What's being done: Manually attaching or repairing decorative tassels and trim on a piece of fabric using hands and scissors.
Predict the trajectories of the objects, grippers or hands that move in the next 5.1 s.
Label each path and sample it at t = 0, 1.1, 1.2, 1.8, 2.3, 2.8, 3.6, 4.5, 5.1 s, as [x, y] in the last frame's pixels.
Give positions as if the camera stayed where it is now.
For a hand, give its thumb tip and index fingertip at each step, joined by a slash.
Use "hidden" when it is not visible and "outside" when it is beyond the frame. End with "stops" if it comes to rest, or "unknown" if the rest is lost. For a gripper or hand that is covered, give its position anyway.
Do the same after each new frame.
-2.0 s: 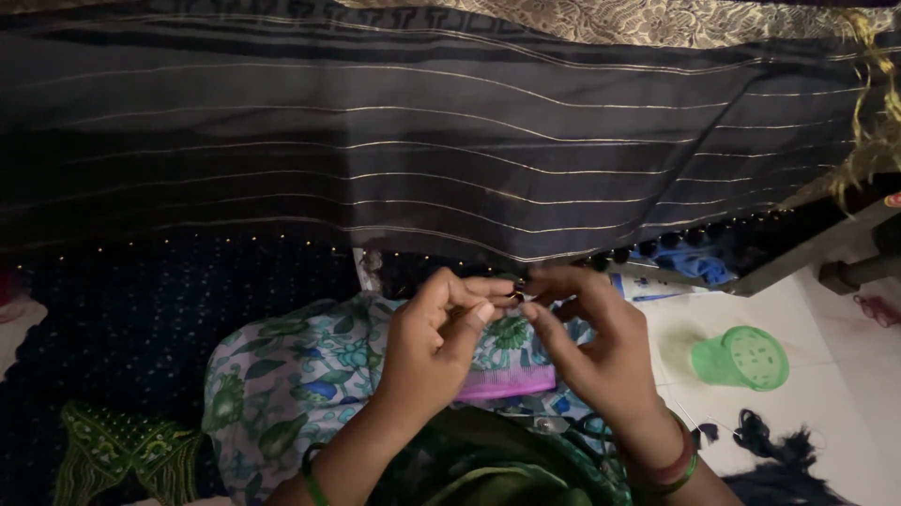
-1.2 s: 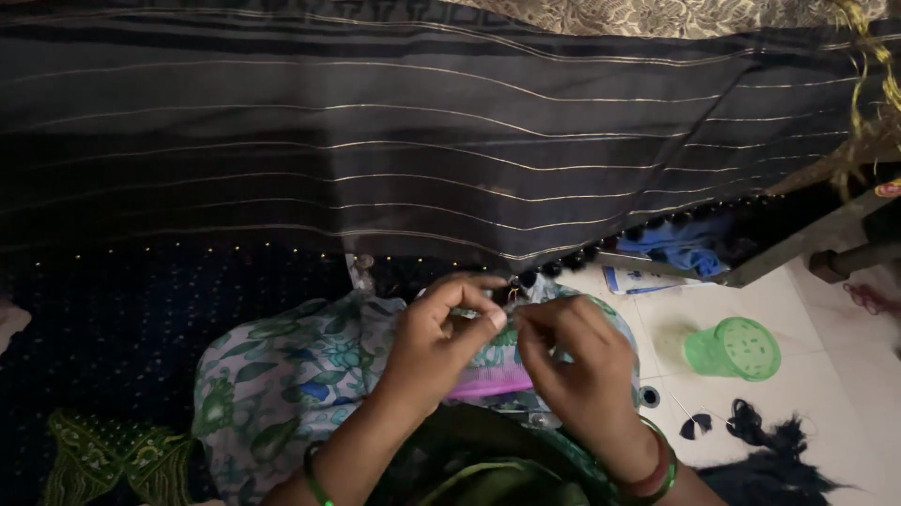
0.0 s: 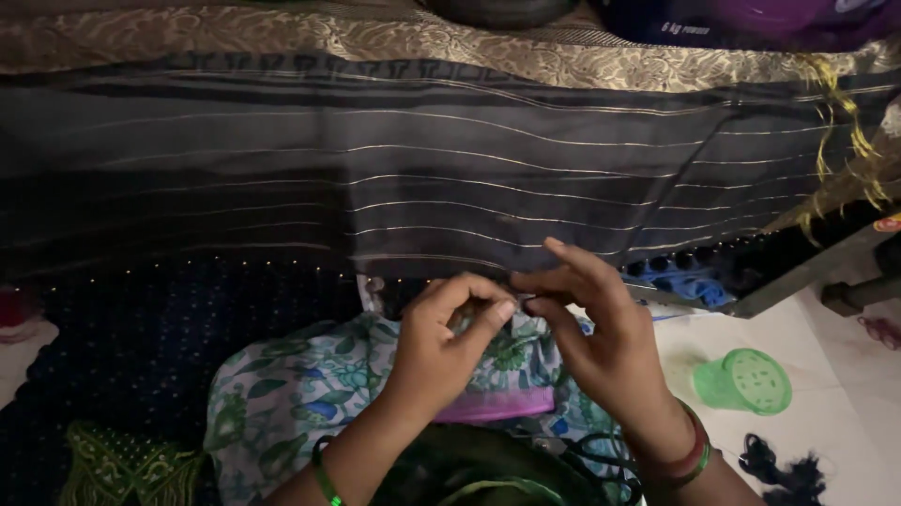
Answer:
black tassel thread bundle: [518, 302] [510, 322] [510, 339] [518, 339] [518, 342] [513, 343] [500, 321] [489, 340] [481, 354]
thin gold thread: hidden hidden [519, 313] [522, 319] [525, 324] [525, 318] [501, 319] [499, 322] [492, 315]
left hand: [510, 307]/[507, 302] [505, 312]/[501, 308] [512, 314]/[507, 313] [518, 315]/[519, 319] [516, 319]/[520, 320] [491, 311]/[477, 314] [479, 305]/[471, 309] [477, 319]/[472, 320] [477, 313]/[474, 321]
right hand: [536, 307]/[553, 239] [536, 309]/[530, 299] [532, 316]/[526, 299] [545, 333]/[551, 313] [538, 346]/[537, 320] [544, 321]/[549, 323] [522, 323]/[533, 328] [514, 330]/[523, 313] [568, 317]/[567, 291]

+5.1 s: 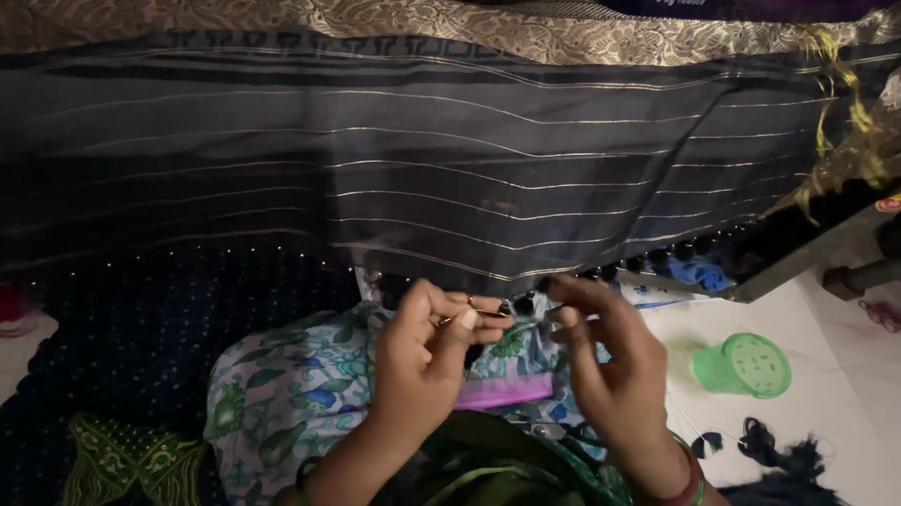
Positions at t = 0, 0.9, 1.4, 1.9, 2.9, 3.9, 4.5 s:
black-handled scissors: [566, 432] [566, 432] [566, 432] [602, 469] outside outside outside
black tassel thread bundle: [474, 351] [484, 325] [486, 305] [507, 295] [517, 297] [501, 299] [492, 302]
thin gold thread: [486, 311] [481, 311] [494, 305] [516, 295] [517, 293] [501, 297] [491, 303]
black gold-striped saree: [445, 166] [439, 167] [448, 169] [461, 171] stops
left hand: [470, 309]/[467, 316] [464, 316]/[456, 323] [477, 317]/[475, 320] [511, 325]/[505, 324] [524, 329]/[518, 328] [486, 314]/[485, 315] [476, 313]/[474, 318]
right hand: [564, 312]/[564, 285] [538, 311]/[545, 303] [572, 446]/[562, 411] [646, 495]/[640, 447] [569, 467]/[597, 448] [590, 498]/[595, 473] [577, 483]/[594, 464]

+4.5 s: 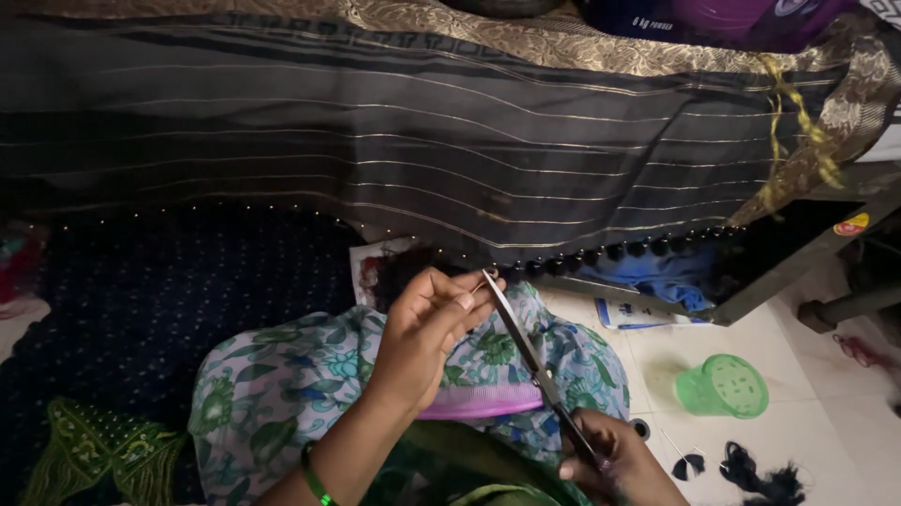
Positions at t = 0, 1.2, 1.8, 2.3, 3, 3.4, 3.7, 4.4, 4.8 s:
black-handled scissors: [546, 385] [577, 286] [565, 276] [580, 390] hidden hidden hidden [557, 425] [557, 425]
black tassel thread bundle: [481, 282] [484, 262] [488, 267] [466, 291] [517, 279] [533, 323] [527, 310] [569, 336] [572, 319]
black gold-striped saree: [458, 146] [462, 145] [470, 145] [462, 143] [462, 143] [462, 143] [462, 143] [462, 143] [476, 143]
left hand: [466, 293]/[464, 297] [484, 271]/[484, 268] [490, 272]/[499, 271] [457, 287]/[470, 290] [412, 297]/[402, 274] [510, 321]/[512, 288] [497, 346]/[504, 337] [557, 370]/[548, 361] [488, 257]/[483, 235]
right hand: [558, 472]/[575, 457] [607, 361]/[621, 310] [601, 342]/[617, 303] [615, 413]/[597, 400] [502, 300]/[504, 297] [529, 307]/[539, 286] [566, 304]/[569, 297] [609, 314]/[605, 315] [587, 299]/[587, 298]

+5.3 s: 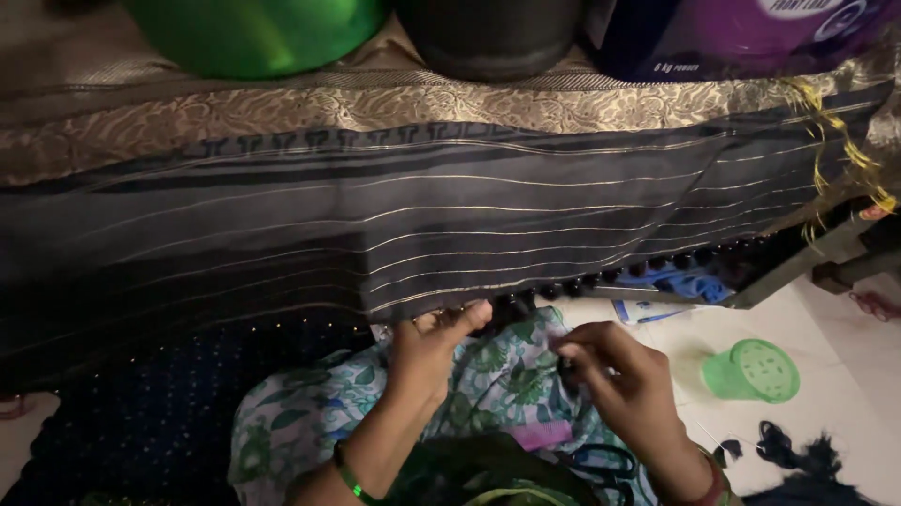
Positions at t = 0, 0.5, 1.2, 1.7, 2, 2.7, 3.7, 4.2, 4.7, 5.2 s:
black tassel thread bundle: [567, 368] [519, 338] [515, 354] [516, 357] [513, 353] [513, 353] [510, 353] [510, 357] [508, 378] [506, 367]
black gold-striped saree: [459, 222] [450, 238] [450, 245] [452, 245] [449, 243] [446, 243] [440, 241] [438, 244] [436, 252] [456, 252]
left hand: [483, 310]/[475, 296] [501, 355]/[499, 348] [505, 367]/[504, 365] [503, 366]/[504, 365] [503, 367]/[505, 366] [504, 367]/[506, 365] [501, 368]/[503, 366] [500, 371]/[504, 363] [495, 350]/[515, 341] [513, 333]/[529, 350]
right hand: [568, 351]/[567, 344] [542, 355]/[521, 336] [540, 349]/[520, 333] [535, 349]/[521, 338] [538, 352]/[522, 337] [537, 352]/[522, 338] [541, 353]/[524, 342] [525, 369]/[526, 347] [542, 362]/[540, 357] [577, 345]/[588, 322]

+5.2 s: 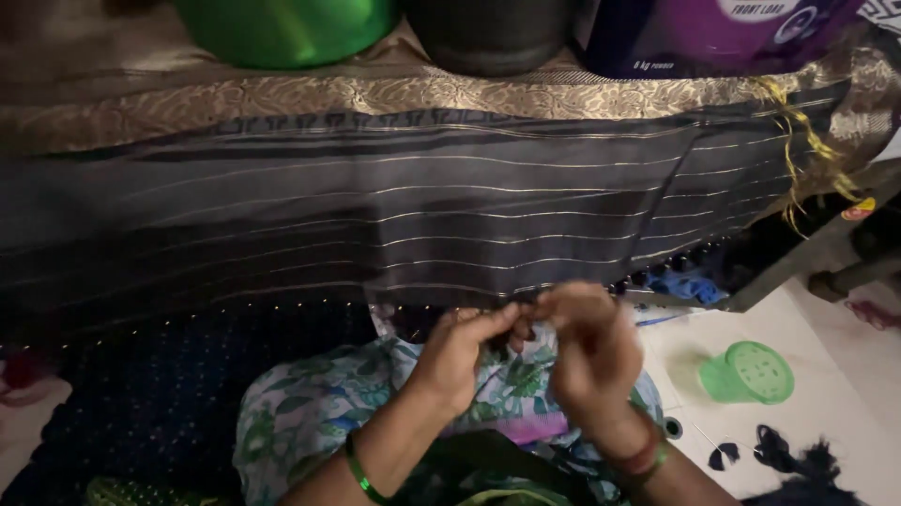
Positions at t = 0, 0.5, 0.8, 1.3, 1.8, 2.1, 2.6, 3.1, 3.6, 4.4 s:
pink plastic comb: [527, 429] [527, 429] [527, 429] [527, 429] [527, 429] [527, 429] [501, 434] [603, 349] [597, 366] [620, 390]
black tassel thread bundle: [507, 337] [564, 285] [555, 289] [489, 348] [502, 338] [508, 339] [497, 330] [498, 328] [498, 326] [500, 342]
black gold-striped saree: [469, 209] [467, 202] [465, 202] [459, 201] [475, 207] [465, 200] [471, 199] [470, 190] [487, 187] [488, 189]
left hand: [514, 311]/[529, 328] [505, 312]/[518, 329] [499, 323]/[512, 326] [490, 329]/[506, 335] [488, 336]/[489, 322] [506, 307]/[516, 311] [502, 307]/[511, 313] [504, 301]/[514, 308] [508, 303]/[512, 310] [512, 308]/[517, 315]
right hand: [571, 316]/[581, 293] [660, 220]/[668, 219] [663, 230]/[666, 227] [513, 416]/[507, 399] [518, 312]/[505, 321] [509, 333]/[502, 331] [489, 453]/[474, 420] [587, 335]/[545, 307] [592, 360]/[551, 333] [586, 371]/[572, 366]

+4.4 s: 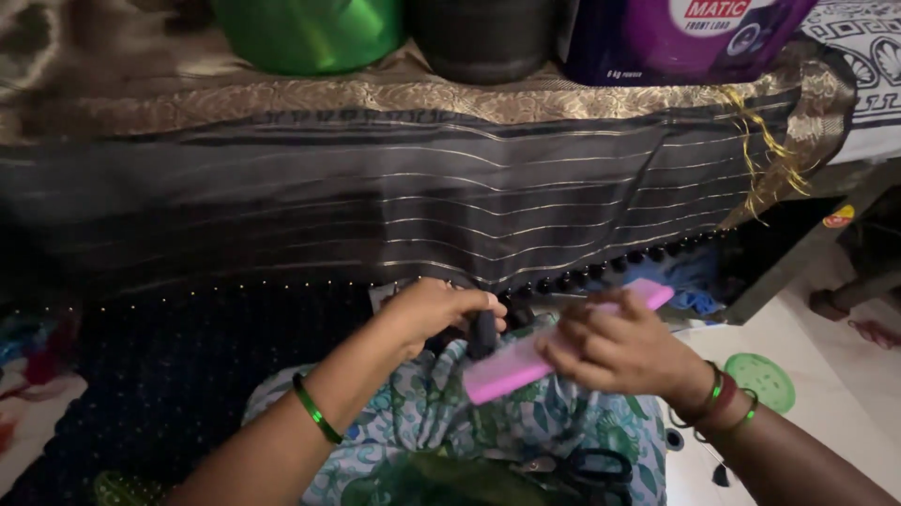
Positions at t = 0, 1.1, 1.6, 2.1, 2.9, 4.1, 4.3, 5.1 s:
pink plastic comb: [567, 342] [633, 349] [620, 355] [578, 303] [571, 343] [485, 433] stops
black tassel thread bundle: [481, 333] [486, 338] [491, 346] [493, 351] [486, 337] [489, 342] [481, 331] [486, 326]
black gold-striped saree: [469, 194] [464, 208] [458, 214] [464, 207] [465, 211] [451, 222] stops
left hand: [491, 300]/[498, 309] [494, 309]/[504, 309] [496, 317]/[503, 315] [492, 307]/[503, 315] [493, 310]/[501, 318] [487, 327]/[494, 328] [482, 344]/[477, 336] [485, 335]/[486, 328]
right hand: [557, 352]/[540, 343] [617, 350]/[626, 343] [616, 363]/[622, 351] [570, 325]/[542, 292] [558, 374]/[520, 351] [494, 348]/[517, 322] [491, 316]/[485, 322] [507, 321]/[498, 318]

